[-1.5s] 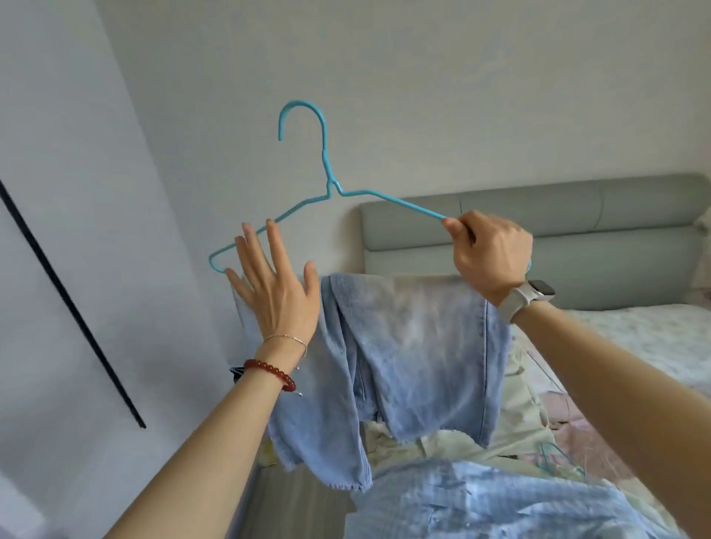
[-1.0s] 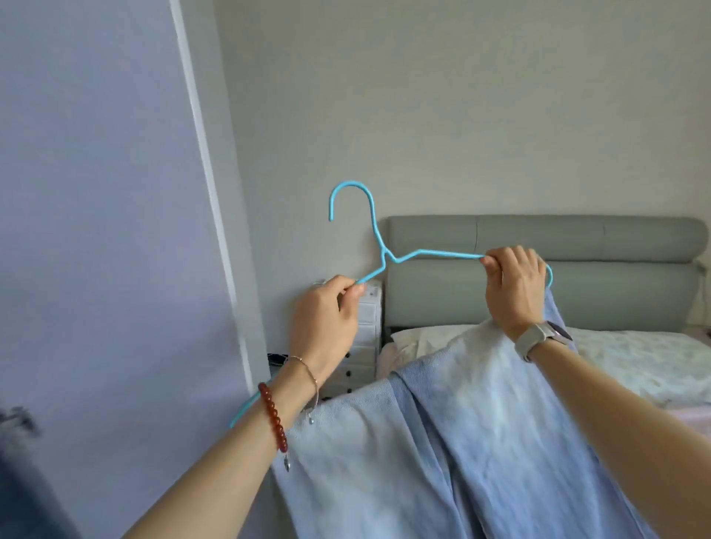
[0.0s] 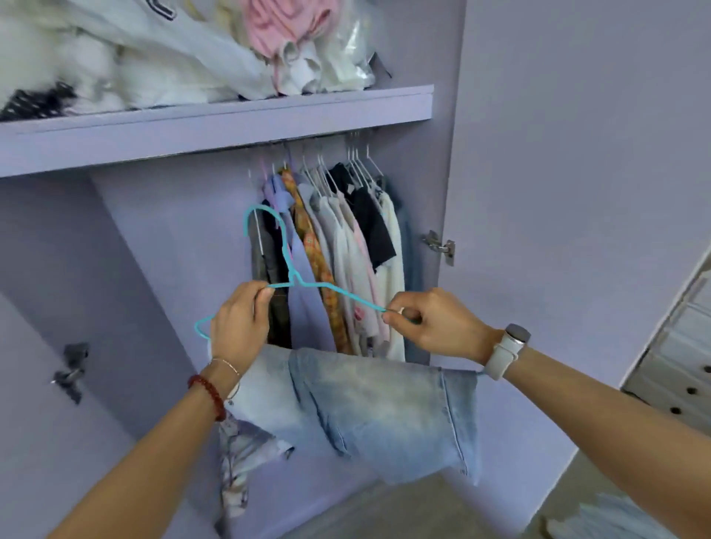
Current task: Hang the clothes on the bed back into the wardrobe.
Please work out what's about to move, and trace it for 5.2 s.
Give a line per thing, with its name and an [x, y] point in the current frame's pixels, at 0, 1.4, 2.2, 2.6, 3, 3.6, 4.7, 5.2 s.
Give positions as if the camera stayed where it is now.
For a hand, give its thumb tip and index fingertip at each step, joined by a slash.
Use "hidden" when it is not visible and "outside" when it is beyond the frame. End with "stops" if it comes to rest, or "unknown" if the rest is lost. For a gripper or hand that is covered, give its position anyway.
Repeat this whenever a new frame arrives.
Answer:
blue jeans on turquoise hanger: [350, 395] [213, 259] [188, 231] stops
left hand: [266, 285]/[267, 288] [172, 187]/[148, 144] [492, 377]/[490, 361] outside outside outside outside outside
right hand: [383, 311]/[391, 321] [240, 216]/[247, 225] [566, 405]/[567, 395] outside outside outside outside unknown

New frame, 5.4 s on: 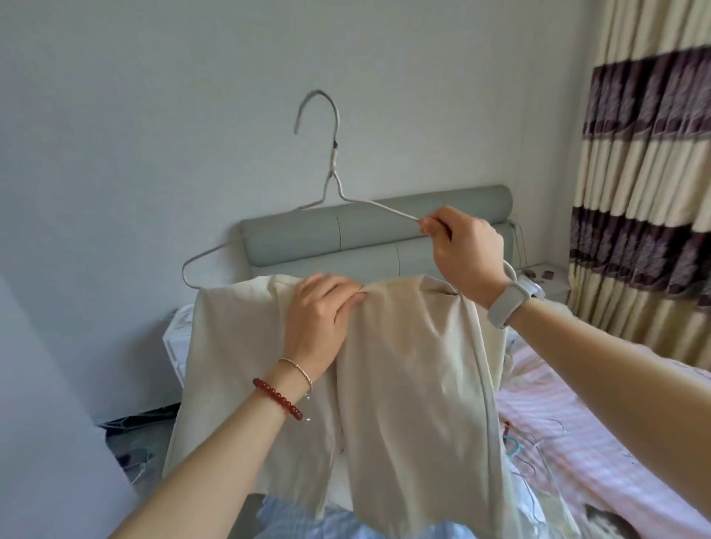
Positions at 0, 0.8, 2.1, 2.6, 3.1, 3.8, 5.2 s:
beige trousers on wire hanger: [344, 378] outside hidden hidden hidden hidden hidden
left hand: [358, 286]/[359, 287] outside/[251, 501] unknown
right hand: [432, 214]/[422, 225] [362, 449]/[369, 434] unknown

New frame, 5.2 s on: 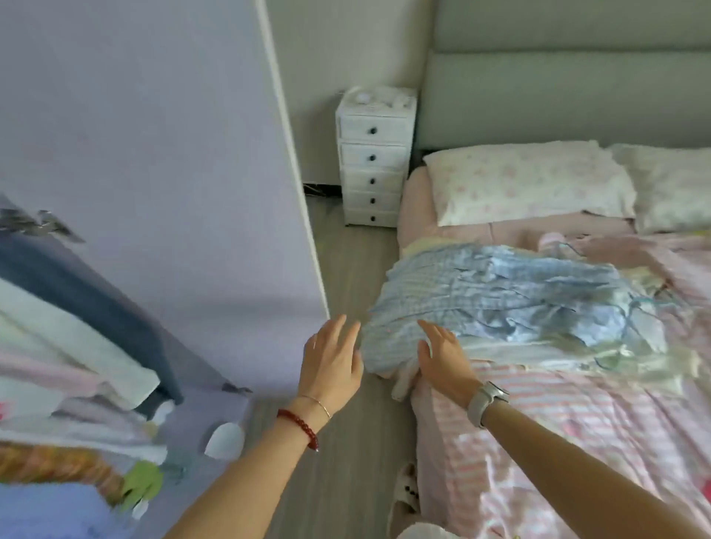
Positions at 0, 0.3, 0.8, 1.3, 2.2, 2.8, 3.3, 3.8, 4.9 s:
blue checked dress on pink hanger: [500, 298] [500, 298] [500, 298] [500, 298] [495, 294] [518, 281] [473, 271] [284, 432] outside
cream dress on teal hanger: hidden hidden [624, 324] [642, 286] [640, 281] [640, 281] [640, 281] [640, 281] hidden
left hand: [353, 361]/[354, 338] [511, 310]/[515, 289] [525, 334]/[522, 316] [520, 332]/[514, 325] [504, 330]/[499, 319] [516, 280]/[509, 259] [471, 215]/[449, 229] [168, 425]/[148, 459] unknown
right hand: [422, 338]/[420, 316] [599, 345]/[596, 334] [619, 336]/[609, 331] [642, 307]/[635, 309] [611, 310]/[601, 307] [626, 281]/[615, 280] [541, 193]/[535, 189] [275, 368]/[302, 369] outside

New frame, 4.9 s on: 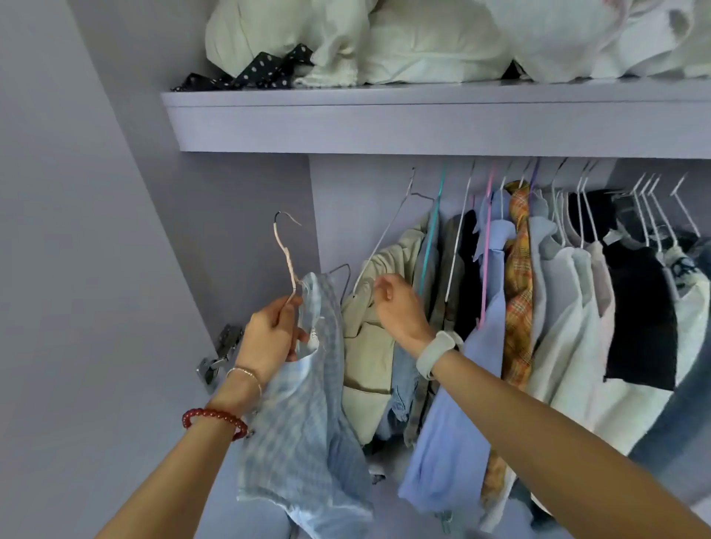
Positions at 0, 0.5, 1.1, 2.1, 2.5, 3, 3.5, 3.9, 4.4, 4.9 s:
beige trousers on wire hanger: [372, 339] [383, 329] [393, 343] [400, 353] [393, 352] [391, 364] [384, 364] [381, 318] stops
blue checked dress on pink hanger: [306, 422] [294, 386] [329, 329] [358, 323] [358, 309] [361, 323] [374, 314] [371, 263] stops
left hand: [286, 303]/[303, 301] [279, 286]/[291, 280] [346, 217]/[350, 242] [368, 197]/[377, 207] [376, 181]/[382, 194] [385, 217]/[387, 220] [396, 258]/[388, 231] [444, 385]/[435, 351] outside unknown
right hand: [375, 283]/[371, 286] [417, 285]/[408, 268] [445, 262]/[437, 257] [439, 268]/[434, 257] [433, 264]/[438, 249] [438, 266]/[439, 254] [426, 281]/[437, 250] [514, 421]/[515, 386] unknown

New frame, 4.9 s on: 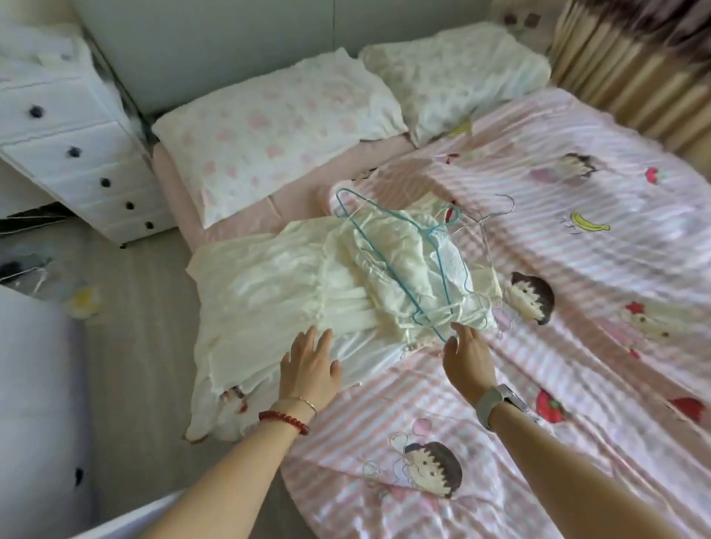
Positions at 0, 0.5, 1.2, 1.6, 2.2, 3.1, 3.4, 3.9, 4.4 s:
cream dress on teal hanger: [322, 283] [333, 287] [280, 325] outside outside hidden hidden hidden hidden
left hand: [335, 355]/[329, 324] [313, 318]/[302, 307] [205, 386]/[187, 422] outside unknown
right hand: [453, 338]/[452, 323] [445, 272]/[440, 277] [346, 328]/[349, 342] outside unknown

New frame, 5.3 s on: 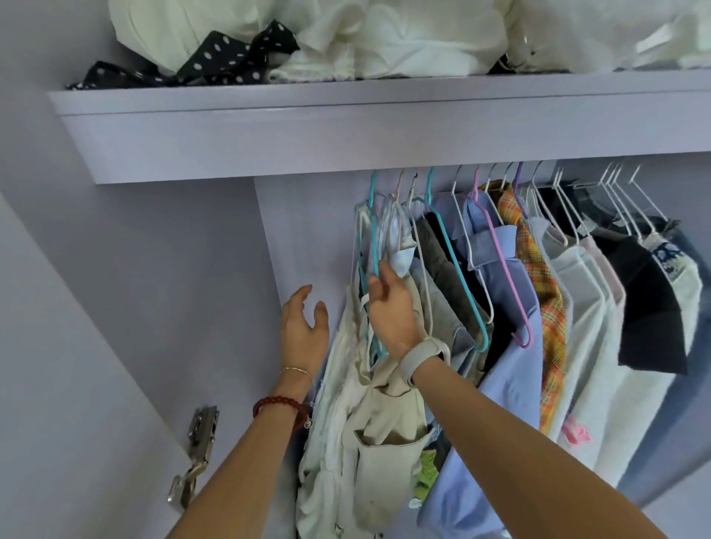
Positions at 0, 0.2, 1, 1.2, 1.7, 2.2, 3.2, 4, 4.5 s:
cream dress on teal hanger: [339, 400] [342, 414] hidden hidden hidden hidden hidden hidden hidden
left hand: [318, 302]/[309, 284] [328, 326]/[319, 305] outside unknown
right hand: [374, 274]/[373, 256] [396, 305]/[395, 282] unknown

